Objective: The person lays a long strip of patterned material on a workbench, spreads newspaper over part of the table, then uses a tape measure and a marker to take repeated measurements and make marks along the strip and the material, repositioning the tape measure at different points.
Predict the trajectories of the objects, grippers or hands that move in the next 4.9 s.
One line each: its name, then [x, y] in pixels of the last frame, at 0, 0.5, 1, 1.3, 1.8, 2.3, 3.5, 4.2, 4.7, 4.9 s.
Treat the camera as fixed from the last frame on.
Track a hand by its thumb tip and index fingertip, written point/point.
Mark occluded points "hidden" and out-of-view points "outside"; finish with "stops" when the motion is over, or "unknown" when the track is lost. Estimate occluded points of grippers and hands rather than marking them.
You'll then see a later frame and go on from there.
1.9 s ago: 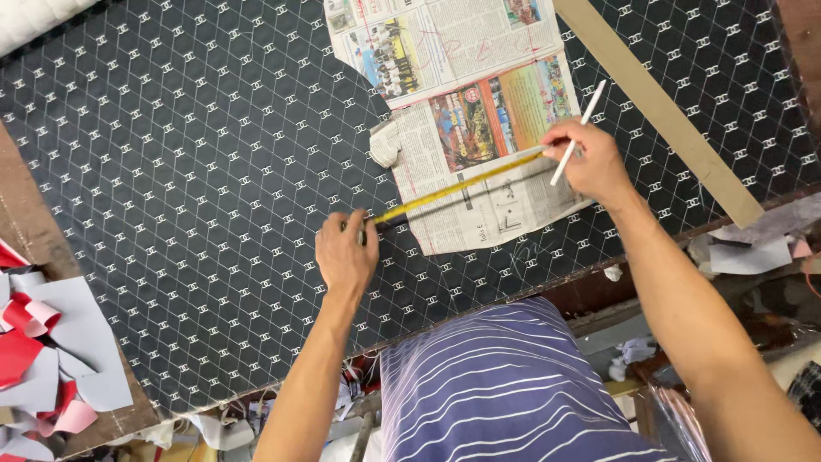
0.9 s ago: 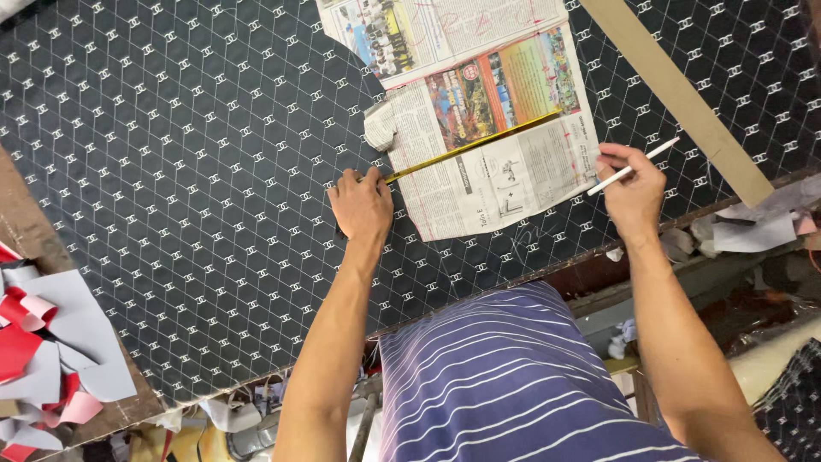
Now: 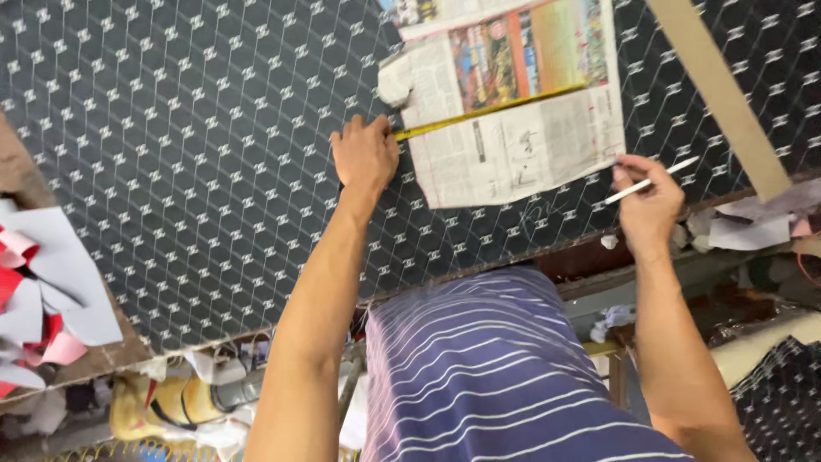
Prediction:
yellow tape measure: [475, 114] [362, 250] [325, 285] stops
white marking pencil: [649, 182] [579, 232] [420, 301] [364, 308] stops
left hand: [389, 135]/[384, 132] [286, 269]/[282, 264] [250, 306]/[249, 301] [260, 306]/[258, 301] [260, 306]/[258, 300] [259, 307]/[255, 302] [260, 306]/[259, 300] [263, 302]/[262, 295] [256, 306]/[255, 297] [254, 306]/[253, 297]
right hand: [615, 171]/[622, 158] [548, 220]/[555, 208] [405, 294]/[401, 282] [350, 308]/[346, 289] [353, 307]/[349, 288] [352, 307]/[346, 289] stops

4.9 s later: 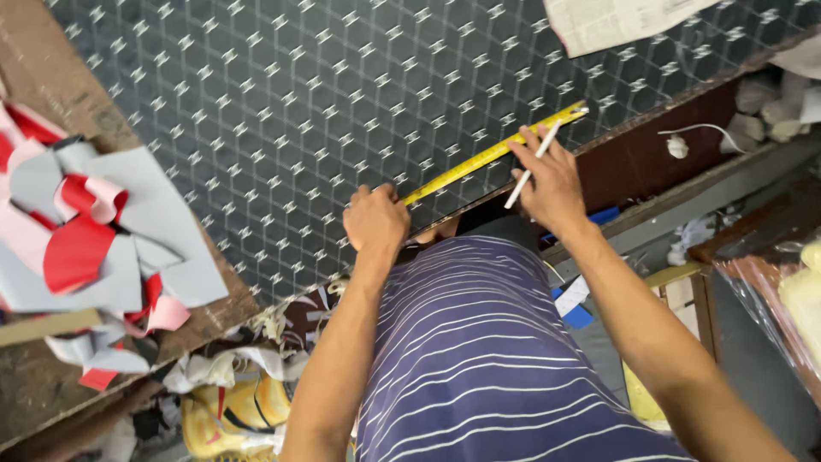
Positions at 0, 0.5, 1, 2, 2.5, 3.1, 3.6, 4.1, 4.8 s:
yellow tape measure: [481, 159] [480, 150] [479, 148] stops
white marking pencil: [532, 164] [536, 156] [536, 151] [532, 154] [535, 153] [537, 156] [497, 192] [457, 193] [453, 191]
left hand: [397, 203]/[392, 196] [398, 192]/[391, 188] [400, 189]/[393, 182] [398, 189]/[390, 184] [400, 189]/[392, 183] [399, 189]/[391, 182] [400, 188]/[393, 180] [394, 184]/[393, 180] [394, 183]/[392, 179]
right hand: [517, 175]/[510, 144] [520, 166]/[514, 134] [520, 164]/[511, 132] [519, 160]/[514, 129] [519, 159]/[515, 131] [521, 161]/[514, 132] [482, 185]/[464, 180] [439, 197]/[428, 183] [437, 194]/[425, 182]

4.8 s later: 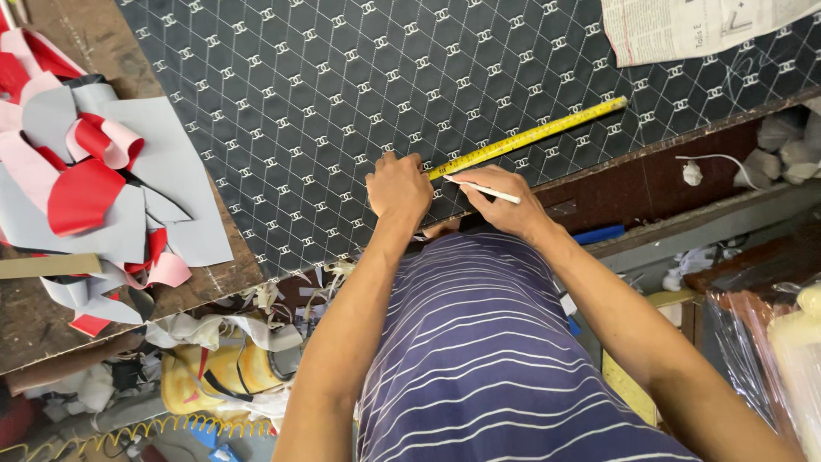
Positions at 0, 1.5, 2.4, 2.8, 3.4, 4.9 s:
yellow tape measure: [512, 142] [511, 140] [516, 140] [518, 137] [382, 186] [339, 208]
white marking pencil: [482, 189] [578, 174] [704, 118] [701, 118] [633, 139] [461, 159]
left hand: [419, 172]/[417, 167] [422, 172]/[415, 165] [433, 170]/[423, 166] [434, 167]/[426, 163] [304, 224]/[295, 218] [268, 234]/[260, 230]
right hand: [465, 189]/[455, 175] [553, 165]/[545, 153] [674, 109]/[667, 99] [675, 110]/[668, 101] [613, 114]/[601, 100] [434, 167]/[431, 150]

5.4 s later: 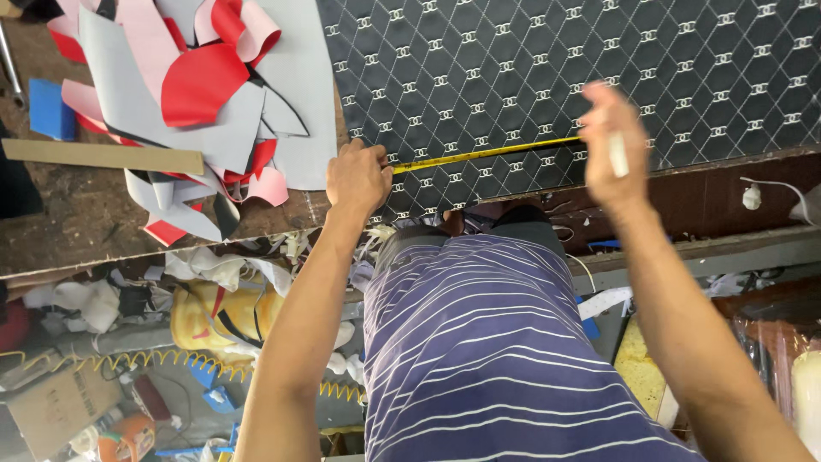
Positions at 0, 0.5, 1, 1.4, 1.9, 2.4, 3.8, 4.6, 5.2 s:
yellow tape measure: [472, 155] [481, 152] [477, 145] [478, 143] [473, 143] [463, 127] outside outside outside
white marking pencil: [613, 139] [445, 187] [441, 182] [440, 182] [437, 181] [654, 143] outside outside outside
left hand: [390, 171]/[383, 163] [390, 168]/[383, 163] [386, 165]/[381, 162] [386, 165]/[380, 159] [386, 163]/[379, 160] [382, 160]/[374, 157] outside outside outside
right hand: [590, 120]/[585, 95] [429, 188]/[416, 170] [424, 184]/[413, 169] [422, 185]/[410, 173] [421, 185]/[409, 171] [637, 129]/[630, 109] outside outside outside

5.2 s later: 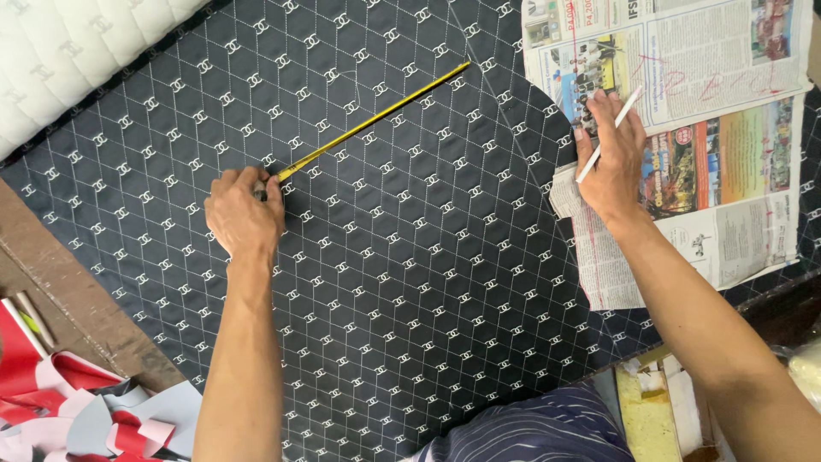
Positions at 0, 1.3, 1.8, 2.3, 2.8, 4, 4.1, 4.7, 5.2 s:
yellow tape measure: [359, 127] [356, 115] [356, 116] [362, 110] [359, 107] [354, 105] [353, 105] [349, 104] [347, 100]
white marking pencil: [609, 135] [514, 71] [516, 64] [520, 53] [522, 54] [386, 144] [338, 165] [327, 156] [327, 154]
left hand: [275, 180]/[264, 177] [272, 175]/[262, 174] [272, 173]/[264, 172] [273, 164]/[271, 159] [268, 162]/[269, 155] stops
right hand: [580, 133]/[592, 102] [488, 70]/[482, 60] [490, 64]/[482, 59] [489, 53]/[486, 50] [488, 53]/[485, 50] [359, 147]/[351, 135] [314, 174]/[305, 161] [303, 163]/[294, 156] [304, 165]/[297, 158]

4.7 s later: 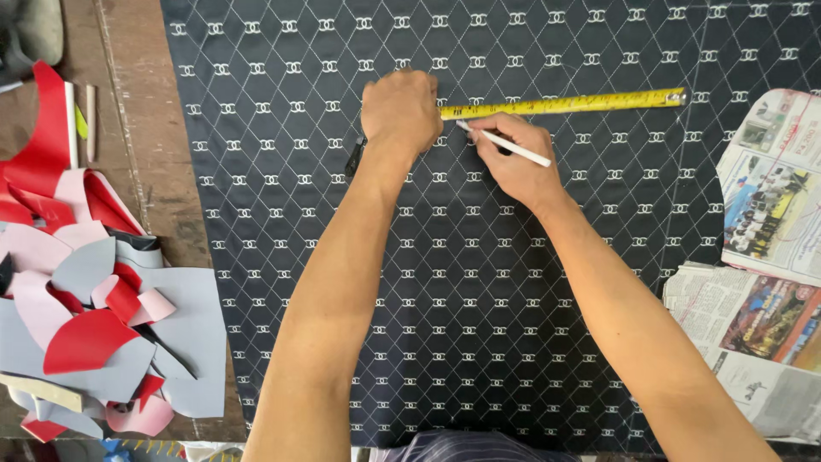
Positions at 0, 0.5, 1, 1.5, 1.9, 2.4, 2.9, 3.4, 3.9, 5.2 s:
yellow tape measure: [545, 107] [545, 102] [365, 133] [321, 125] [322, 127] [323, 126] [318, 124] [313, 103] [312, 98] [327, 284]
white marking pencil: [504, 144] [505, 143] [645, 313] [542, 333] [514, 331] [336, 211] [263, 159] [263, 149] [265, 149] [721, 334]
newspaper pattern sheet: [767, 272] [767, 272] [767, 272] [767, 272] [767, 272] [767, 272] [767, 272] [767, 272] [767, 272] [727, 257]
left hand: [425, 109]/[429, 102] [426, 110]/[427, 103] [262, 152]/[252, 145] [216, 133]/[208, 123] [215, 135]/[209, 127] [218, 128]/[213, 120] [215, 120]/[218, 114] [211, 116]/[212, 111] [213, 117]/[209, 112] [354, 342]/[347, 342]
right hand: [476, 137]/[471, 125] [476, 140]/[472, 129] [617, 294]/[618, 274] [521, 313]/[523, 295] [493, 308]/[496, 290] [314, 205]/[311, 184] [244, 158]/[235, 139] [246, 148]/[236, 132] [242, 146]/[236, 134] [696, 330]/[735, 309]

